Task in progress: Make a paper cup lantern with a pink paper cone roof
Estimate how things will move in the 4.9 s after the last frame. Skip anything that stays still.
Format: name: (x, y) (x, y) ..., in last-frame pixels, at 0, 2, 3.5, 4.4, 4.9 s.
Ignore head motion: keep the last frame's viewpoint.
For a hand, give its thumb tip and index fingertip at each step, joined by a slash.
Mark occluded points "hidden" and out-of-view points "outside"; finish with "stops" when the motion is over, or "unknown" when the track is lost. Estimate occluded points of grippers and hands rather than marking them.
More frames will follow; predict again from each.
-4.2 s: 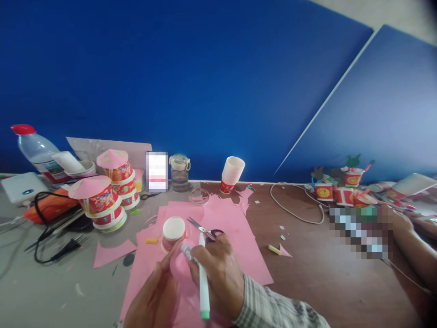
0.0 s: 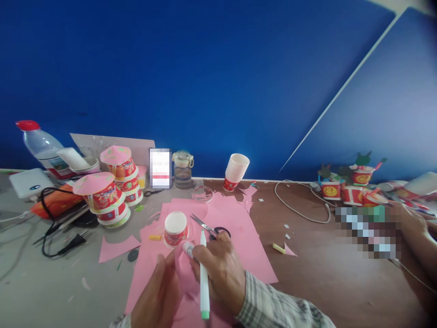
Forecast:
pink paper cone: (183, 266) (177, 268) (182, 265) (180, 272) (180, 277)
white marker with green end: (204, 277) (198, 287) (197, 285) (194, 291) (197, 286)
white glue stick: (189, 250) (184, 257) (189, 252) (182, 264) (185, 256)
right hand: (192, 258)/(190, 252) (186, 270)/(183, 260) (193, 262)/(188, 256) (185, 275)/(183, 272) (188, 266)/(186, 260)

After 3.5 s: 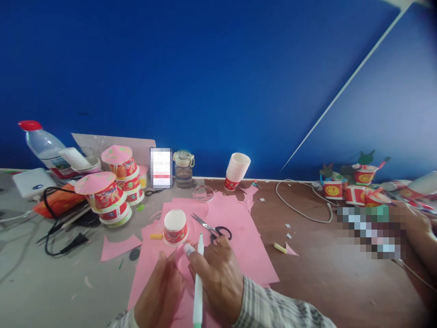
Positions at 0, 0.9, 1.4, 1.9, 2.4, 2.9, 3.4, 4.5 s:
pink paper cone: (183, 264) (182, 272) (181, 276) (179, 264) (178, 262) (177, 260) hidden (185, 273)
white marker with green end: (199, 284) (196, 290) (198, 285) (224, 255) (227, 227) (226, 227) (220, 238) (218, 248)
white glue stick: (190, 251) (183, 263) (186, 255) (197, 239) (210, 213) (208, 217) (197, 229) (195, 232)
right hand: (194, 262)/(189, 255) (186, 274)/(184, 271) (189, 265)/(187, 259) (204, 243)/(203, 242) (214, 222)/(214, 215) (211, 224)/(213, 217) (204, 237)/(206, 227) (201, 242)/(205, 234)

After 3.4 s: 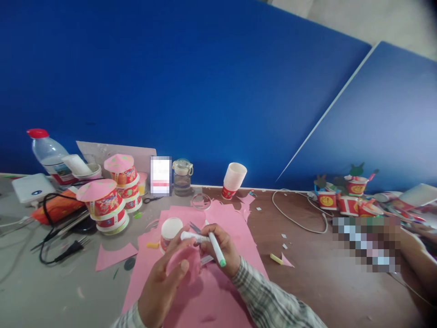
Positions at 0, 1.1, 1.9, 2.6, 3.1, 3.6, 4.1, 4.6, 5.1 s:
pink paper cone: hidden (182, 283) (179, 286) (180, 287) (181, 289) (180, 286) (153, 275) (148, 254) (184, 246)
white marker with green end: (216, 248) (214, 258) (221, 247) (214, 262) (216, 265) (211, 262) (220, 239) (223, 245) (209, 245)
white glue stick: (195, 238) (191, 243) (189, 242) (189, 245) (190, 248) (188, 247) (207, 224) (202, 227) (209, 212)
right hand: (201, 246)/(203, 236) (198, 251)/(202, 244) (203, 245)/(200, 240) (196, 255)/(195, 248) (197, 253)/(197, 254) (196, 255)/(196, 245) (211, 230)/(215, 228) (205, 235)/(206, 224) (197, 230)/(193, 220)

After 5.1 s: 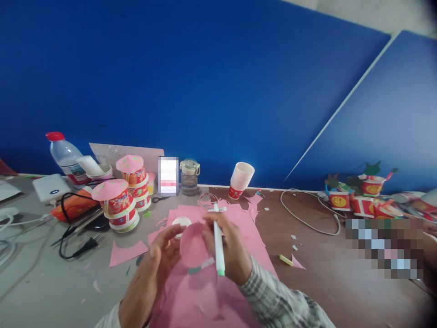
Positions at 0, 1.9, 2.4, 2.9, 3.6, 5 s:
pink paper cone: (194, 244) (175, 230) (175, 229) (175, 229) (181, 231) (178, 233)
white marker with green end: (218, 244) (186, 237) (185, 236) (187, 234) (204, 232) (201, 240)
short red and white paper cup: (180, 228) (176, 243) (176, 242) (176, 242) (181, 246) (182, 249)
left hand: (155, 245)/(176, 226) (182, 244)/(168, 213) (181, 244)/(167, 213) (184, 244)/(168, 212) (188, 250)/(170, 214) (182, 239)/(176, 217)
right hand: (206, 229)/(202, 219) (170, 239)/(166, 223) (171, 238)/(165, 225) (169, 242)/(168, 221) (186, 232)/(187, 212) (185, 239)/(180, 221)

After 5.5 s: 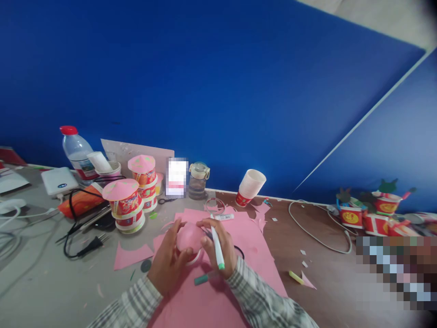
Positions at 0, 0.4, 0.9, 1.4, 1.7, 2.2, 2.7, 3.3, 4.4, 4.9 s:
white marker with green end: (216, 245) (212, 255) (234, 245) (229, 245) (227, 247) (224, 250) (227, 250) (225, 247) (226, 246) (225, 242)
right hand: (202, 237)/(200, 224) (198, 241)/(198, 226) (226, 234)/(211, 230) (216, 238)/(210, 240) (214, 240)/(208, 242) (210, 242)/(204, 243) (213, 242)/(207, 249) (212, 239)/(205, 241) (213, 239)/(206, 243) (213, 236)/(207, 238)

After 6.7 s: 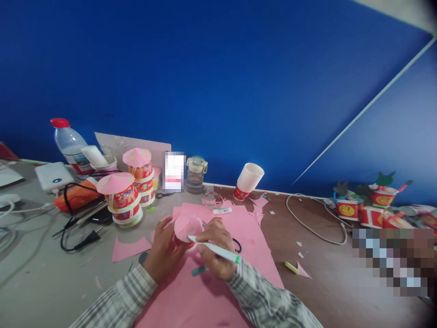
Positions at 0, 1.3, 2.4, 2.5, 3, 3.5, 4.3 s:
white marker with green end: (215, 249) (203, 272) (208, 275) (210, 276) (214, 262) (216, 261) (209, 270)
right hand: (200, 244)/(195, 243) (196, 268)/(184, 257) (201, 268)/(193, 263) (201, 269)/(195, 262) (203, 256)/(198, 249) (206, 255)/(201, 248) (198, 262)/(192, 255)

